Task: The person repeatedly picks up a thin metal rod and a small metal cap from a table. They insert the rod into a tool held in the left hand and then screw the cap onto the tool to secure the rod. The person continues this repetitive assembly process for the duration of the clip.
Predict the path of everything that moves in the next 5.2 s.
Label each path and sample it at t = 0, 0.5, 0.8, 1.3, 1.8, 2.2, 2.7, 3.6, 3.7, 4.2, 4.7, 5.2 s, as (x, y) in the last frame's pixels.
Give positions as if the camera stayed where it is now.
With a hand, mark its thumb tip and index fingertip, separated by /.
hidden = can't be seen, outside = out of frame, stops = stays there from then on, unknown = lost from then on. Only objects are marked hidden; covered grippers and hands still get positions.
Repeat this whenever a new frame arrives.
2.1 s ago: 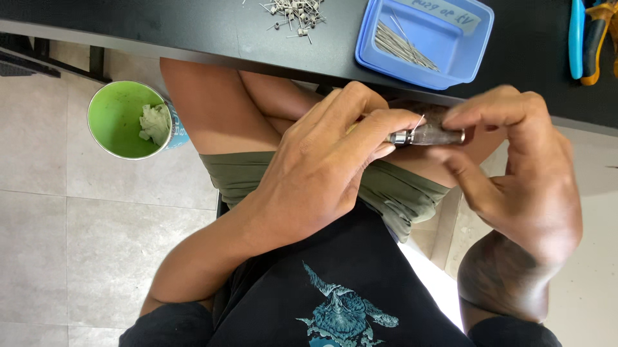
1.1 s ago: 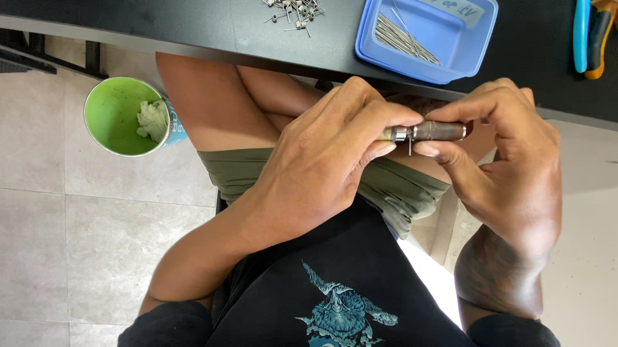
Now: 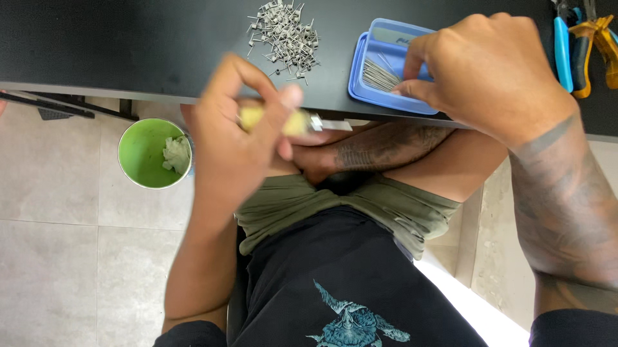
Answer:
wooden-handled winding tool: (292, 121) (353, 206) (355, 205) (353, 220) (357, 229) (345, 186) (353, 195) (350, 224) (349, 225) (351, 228) (352, 244) (332, 178)
cylindrical metal cap: (451, 85) (463, 50) (485, 90) (471, 119) (458, 147) (447, 170) (437, 171) hidden hidden hidden hidden (461, 167)
thin metal rod: hidden (410, 87) (407, 118) (398, 215) (400, 215) (373, 139) (398, 154) (395, 221) (395, 221) (397, 218) (404, 226) (354, 136)
left hand: (292, 82)/(270, 100) (360, 202)/(361, 197) (362, 218)/(376, 203) (373, 224)/(378, 221) (378, 244)/(397, 241) (362, 195)/(379, 184) (370, 205)/(387, 197) (372, 234)/(374, 226) (371, 234)/(373, 227) (370, 241)/(377, 236) (373, 262)/(397, 261) (349, 190)/(364, 179)
right hand: (405, 90)/(423, 71) (425, 89)/(443, 84) (433, 123)/(438, 128) (408, 210)/(414, 209) (411, 217)/(416, 217) (428, 192)/(424, 155) (390, 169)/(400, 169) (397, 219)/(401, 225) (396, 221)/(398, 227) (399, 224)/(399, 231) (401, 243)/(396, 247) (446, 169)/(473, 142)

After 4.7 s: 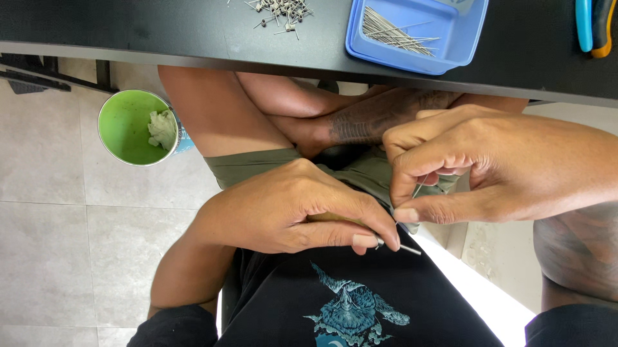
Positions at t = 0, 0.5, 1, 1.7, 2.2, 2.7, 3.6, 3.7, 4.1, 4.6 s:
wooden-handled winding tool: (348, 226) (325, 151) (333, 151) (355, 144) (375, 143) (375, 139) (376, 139) (375, 138) (359, 128) (205, 13)
cylindrical metal cap: hidden (475, 136) (432, 144) (421, 139) (422, 138) (425, 134) (428, 136) (429, 133) (427, 133) hidden
thin metal rod: (407, 205) (351, 100) (359, 102) (394, 175) (391, 174) (390, 159) (397, 146) (399, 144) (404, 131) hidden
left hand: (372, 246)/(399, 244) (345, 164)/(363, 152) (350, 160)/(367, 145) (374, 153)/(382, 130) (366, 138)/(396, 123) (370, 130)/(399, 124) (374, 130)/(400, 121) (373, 130)/(401, 118) (385, 144)/(353, 114) outside
right hand: (403, 223)/(397, 227) (456, 139)/(492, 106) (428, 149)/(459, 123) (420, 152)/(435, 129) (442, 140)/(442, 150) (447, 145)/(443, 139) (459, 144)/(448, 156) (411, 167)/(438, 97) (432, 137)/(437, 158) outside/(440, 6)

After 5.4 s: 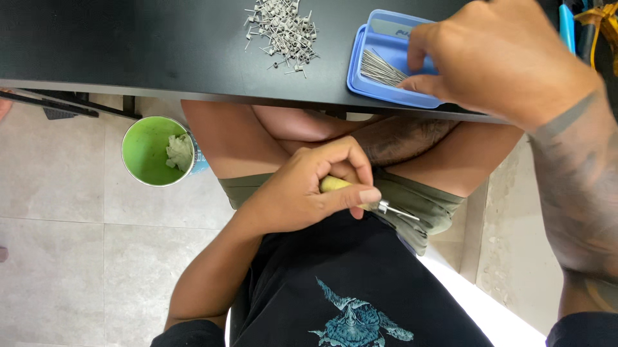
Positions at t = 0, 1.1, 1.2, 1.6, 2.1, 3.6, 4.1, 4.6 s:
wooden-handled winding tool: (355, 195) (348, 215) (347, 216) (352, 222) (333, 175) (373, 162) (376, 161) (377, 159)
cylindrical metal cap: hidden hidden (432, 148) (433, 152) (443, 177) (419, 157) (422, 156) (425, 154)
thin metal rod: hidden (397, 218) (395, 220) (397, 219) (354, 127) (390, 189) (394, 179) (399, 165)
left hand: (377, 192)/(361, 185) (372, 217)/(382, 216) (373, 220)/(380, 219) (374, 242)/(383, 229) (350, 184)/(369, 173) (364, 154)/(391, 149) (368, 154)/(392, 151) (371, 151)/(396, 143)
right hand: (413, 84)/(425, 53) (411, 210)/(398, 202) (411, 210)/(395, 204) (415, 215)/(399, 207) (433, 190)/(424, 162) (444, 153)/(452, 179) (433, 179)/(430, 149) (412, 182)/(427, 126)

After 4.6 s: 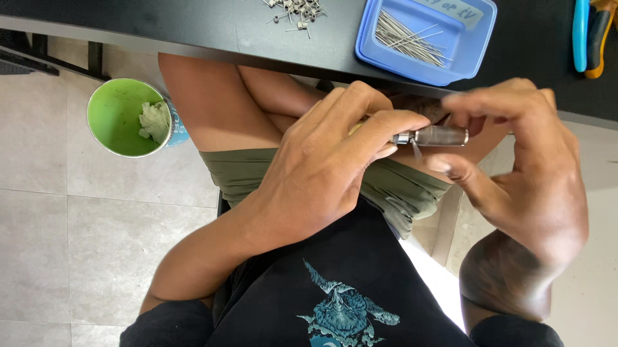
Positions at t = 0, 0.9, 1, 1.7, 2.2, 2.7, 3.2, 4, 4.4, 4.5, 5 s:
wooden-handled winding tool: (394, 139) (378, 131) (373, 127) (279, 71) (351, 175) (362, 189) (363, 202) (357, 155) (357, 153) (358, 153) (370, 157)
cylindrical metal cap: (442, 137) (437, 140) (440, 136) (468, 59) (486, 10) hidden hidden (459, 156) (455, 155) (436, 158) (435, 164)
thin metal rod: (415, 147) (419, 135) (417, 135) hidden hidden hidden hidden hidden hidden hidden hidden
thin metal rod: hidden hidden hidden hidden (427, 52) (419, 193) (413, 191) (389, 104) (388, 111) (387, 112) (401, 125)
left hand: (386, 130)/(420, 122) (392, 140)/(383, 121) (400, 137)/(372, 109) (284, 20)/(253, 43) (374, 174)/(359, 166) (386, 200)/(393, 195) (388, 215)/(394, 208) (377, 167)/(395, 153) (376, 164)/(394, 144) (376, 164)/(396, 144) (392, 171)/(410, 147)
right hand: (427, 167)/(446, 106) (445, 139)/(449, 164) (439, 143)/(439, 156) (420, 57)/(438, 13) (444, 51)/(455, 50) (440, 181)/(438, 182) (414, 197)/(419, 198) (437, 181)/(453, 132) (424, 176)/(467, 149) (416, 181)/(448, 152) (435, 155)/(463, 153)

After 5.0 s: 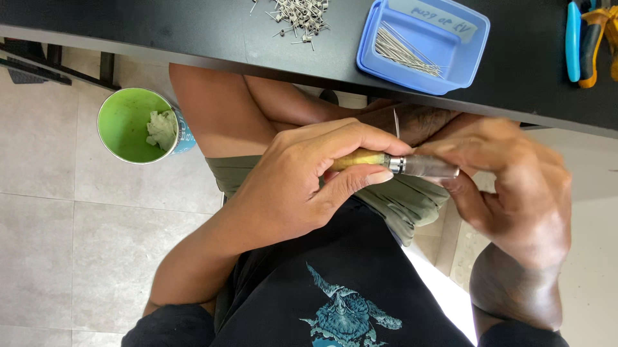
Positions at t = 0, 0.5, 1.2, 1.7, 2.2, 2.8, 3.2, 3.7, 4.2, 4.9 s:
wooden-handled winding tool: (368, 159) (383, 151) (398, 156) (394, 152) (391, 149) (355, 123) (239, 17) (338, 152) (369, 184) (375, 212)
cylindrical metal cap: (431, 168) (429, 156) (437, 156) (436, 152) (437, 150) (437, 143) hidden hidden hidden hidden
thin metal rod: (397, 130) (404, 153) (405, 170) (405, 163) (409, 158) (403, 131) hidden hidden hidden hidden
thin metal rod: hidden hidden hidden hidden hidden hidden hidden (413, 67) (421, 144) (417, 214)
left hand: (388, 172)/(406, 150) (386, 148)/(395, 144) (397, 149)/(424, 139) (391, 145)/(420, 141) (394, 145)/(415, 138) (390, 127)/(360, 112) outside (357, 137)/(338, 133) (386, 202)/(402, 186) (400, 223)/(403, 216)
right hand: (431, 160)/(456, 157) (403, 190)/(431, 128) (461, 154)/(456, 175) (465, 159)/(455, 176) (464, 156)/(456, 176) (433, 157)/(432, 134) (460, 29)/(445, 39) (431, 64)/(434, 55) (445, 139)/(453, 139) (425, 214)/(419, 201)

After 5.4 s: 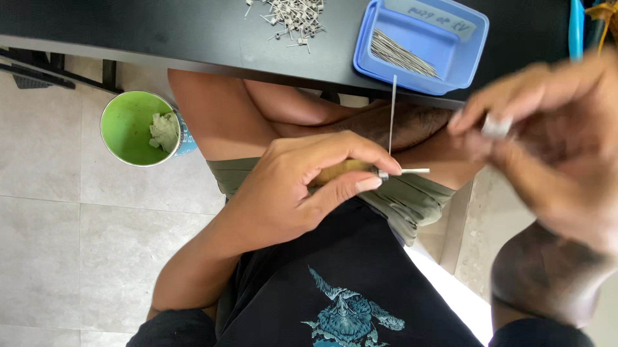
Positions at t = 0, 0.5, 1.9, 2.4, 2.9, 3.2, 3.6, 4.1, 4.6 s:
wooden-handled winding tool: (355, 170) (357, 162) (377, 150) (388, 153) (393, 156) (385, 148) (356, 131) (227, 18) (342, 147)
cylindrical metal cap: (496, 125) (450, 163) (437, 151) (438, 152) (438, 153) (438, 146) (430, 141) hidden hidden
thin metal rod: (392, 118) (385, 116) (403, 127) (408, 167) (413, 155) (408, 154) (407, 137) hidden hidden
left hand: (378, 184)/(398, 176) (375, 172)/(392, 156) (382, 151)/(386, 143) (394, 155)/(408, 132) (384, 148)/(418, 141) (387, 144)/(409, 131) (392, 133)/(357, 114) outside (349, 126)/(327, 125)
right hand: (455, 134)/(488, 91) (447, 169)/(488, 146) (438, 166)/(453, 137) (454, 159)/(453, 155) (461, 152)/(454, 166) (417, 160)/(439, 132) (425, 158)/(419, 145) (452, 38)/(451, 43) (436, 65)/(444, 54)

